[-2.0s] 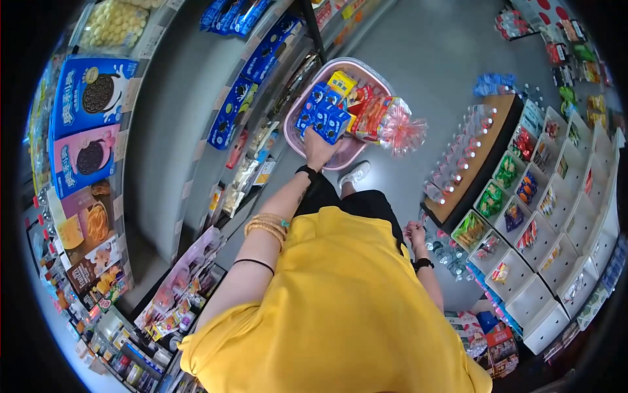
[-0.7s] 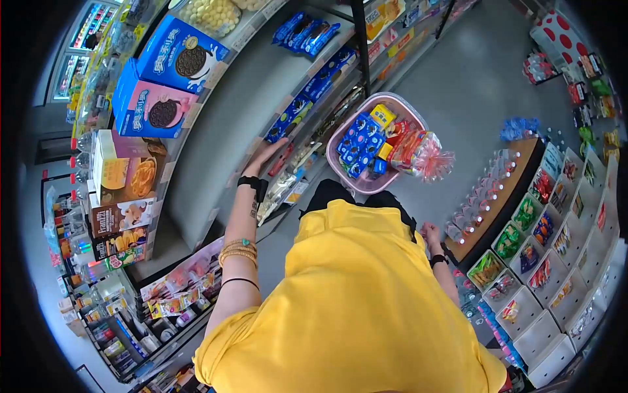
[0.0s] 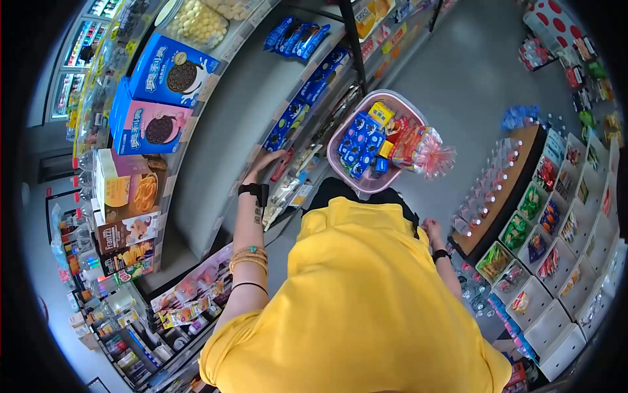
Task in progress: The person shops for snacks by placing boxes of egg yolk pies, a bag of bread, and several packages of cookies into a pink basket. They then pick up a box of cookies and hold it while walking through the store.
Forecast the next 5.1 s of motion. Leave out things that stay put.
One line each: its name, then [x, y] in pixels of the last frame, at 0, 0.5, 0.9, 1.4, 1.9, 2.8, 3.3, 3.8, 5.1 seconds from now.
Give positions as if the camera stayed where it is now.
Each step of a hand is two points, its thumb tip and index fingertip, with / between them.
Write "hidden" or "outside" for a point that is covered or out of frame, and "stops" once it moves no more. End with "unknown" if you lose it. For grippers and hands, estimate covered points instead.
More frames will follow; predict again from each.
blue Oreo cookie boxes: [286, 124] [285, 125] [283, 127] [281, 129] [279, 130] [356, 151] [370, 152] [377, 162] [377, 162]
left hand: [285, 151]/[277, 144] [278, 152]/[276, 148] [279, 151]/[275, 146] [279, 153]/[265, 146] [275, 153]/[270, 152] [347, 176]/[330, 150] [370, 179]/[352, 156] [290, 149]/[273, 136] [309, 181]/[298, 166]
right hand: [425, 219]/[425, 220] [429, 220]/[428, 220] [426, 220]/[425, 221] [426, 218]/[426, 219] [424, 220]/[424, 221] [429, 229]/[428, 229] [433, 247]/[432, 246] [427, 232]/[426, 231] [424, 223]/[422, 224]

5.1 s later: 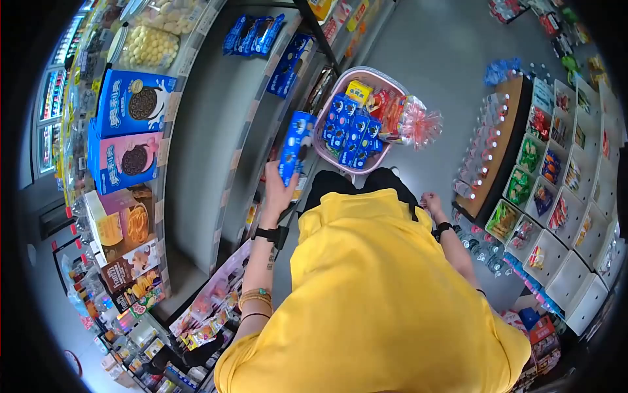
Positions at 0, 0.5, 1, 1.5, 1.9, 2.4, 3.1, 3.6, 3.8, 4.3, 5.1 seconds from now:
blue Oreo cookie box: [296, 146] [339, 118] [340, 125] [340, 125] [340, 125] hidden hidden hidden hidden hidden hidden
blue Oreo cookie boxes: [289, 66] [289, 66] [289, 66] [290, 63] [286, 72] [337, 112] [343, 123] stops
left hand: [295, 175]/[282, 162] [341, 145]/[330, 129] [296, 104]/[274, 89] [300, 92]/[284, 82] [291, 100]/[276, 96] [333, 143]/[308, 118] [341, 151]/[319, 128] [342, 155]/[323, 130] [344, 160]/[321, 130] [339, 163]/[320, 140] [338, 157]/[319, 140]
right hand: [424, 193]/[422, 195] [434, 203]/[433, 203] [428, 207]/[427, 207] [425, 212]/[424, 211] [424, 212]/[422, 210] [425, 204]/[425, 202] [424, 218]/[424, 217] [428, 212]/[427, 210] [425, 214]/[425, 211] [426, 210]/[426, 208] [444, 164]/[436, 159]

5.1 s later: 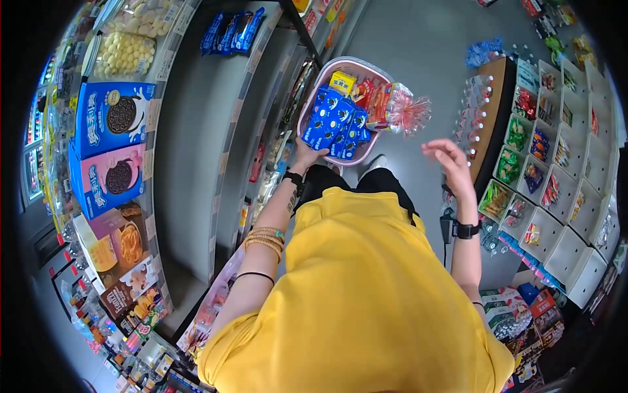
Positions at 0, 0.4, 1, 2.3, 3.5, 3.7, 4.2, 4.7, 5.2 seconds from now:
bunch of blue cookie packets: [232, 32] [232, 32] [232, 32] [232, 32] [234, 25] [233, 25] [229, 25] [280, 49] [365, 86]
left hand: [327, 150]/[306, 134] [327, 153]/[303, 135] [325, 157]/[302, 134] [312, 147]/[308, 134] [258, 35]/[210, 25] [252, 40]/[209, 25] [245, 39]/[210, 22] [300, 71]/[282, 38] [368, 105]/[362, 74]
right hand: [438, 152]/[430, 146] [504, 386]/[499, 386] [490, 391]/outside outside/[522, 385] [410, 205]/[409, 203] [408, 202]/[406, 202] [410, 192]/[408, 191] [410, 191]/[408, 191] [420, 200]/[418, 198]

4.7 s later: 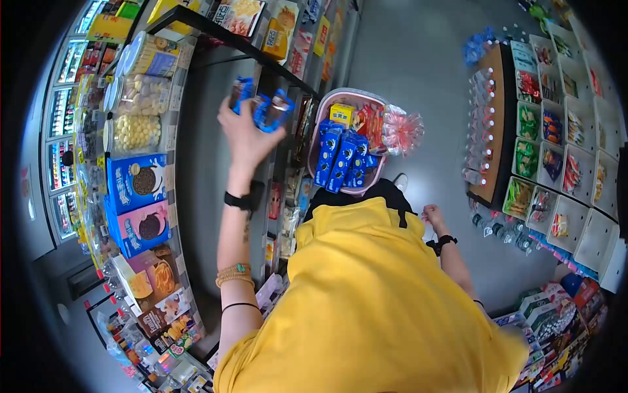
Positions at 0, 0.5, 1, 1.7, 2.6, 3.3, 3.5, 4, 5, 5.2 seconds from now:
bunch of blue cookie packets: [261, 106] [359, 113] [355, 114] [348, 115] stops
left hand: [278, 124]/[255, 100] [361, 134]/[351, 105] [361, 133]/[355, 106] [326, 193]/[325, 187] [340, 266]/[341, 268] [362, 293]/[366, 294] [359, 282]/[364, 284] [343, 286]/[345, 286] [354, 290]/[357, 289] [353, 291]/[355, 290]
right hand: [424, 207]/[424, 208] [435, 214]/[433, 213] [430, 246]/[429, 245] [441, 194]/[442, 191] [422, 194]/[425, 195] [436, 215]/[437, 215] [412, 214]/[412, 213] outside [344, 274]/[341, 269] [413, 208]/[417, 205]

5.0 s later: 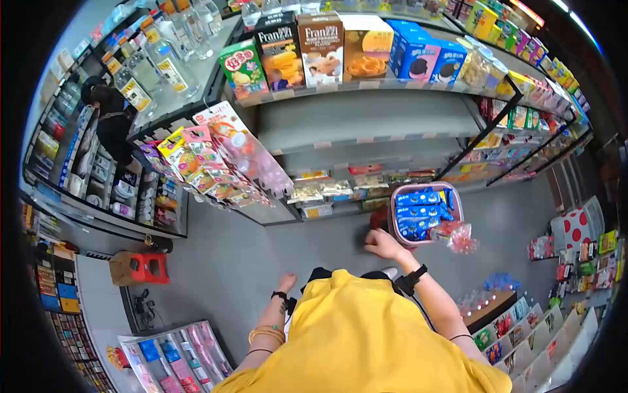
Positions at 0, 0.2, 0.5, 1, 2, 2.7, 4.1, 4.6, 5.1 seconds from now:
left hand: [296, 275]/[295, 278] [298, 274]/[296, 275] [297, 280]/[294, 282] [304, 273]/[302, 273] [301, 284]/[298, 284] [302, 287]/[299, 288] [304, 281]/[302, 282] [305, 287]/[303, 289] [305, 287]/[303, 288]
right hand: [367, 248]/[369, 242] [406, 284]/[408, 286] [414, 310]/[413, 313] [411, 292]/[410, 291] [406, 302]/[405, 303] stops

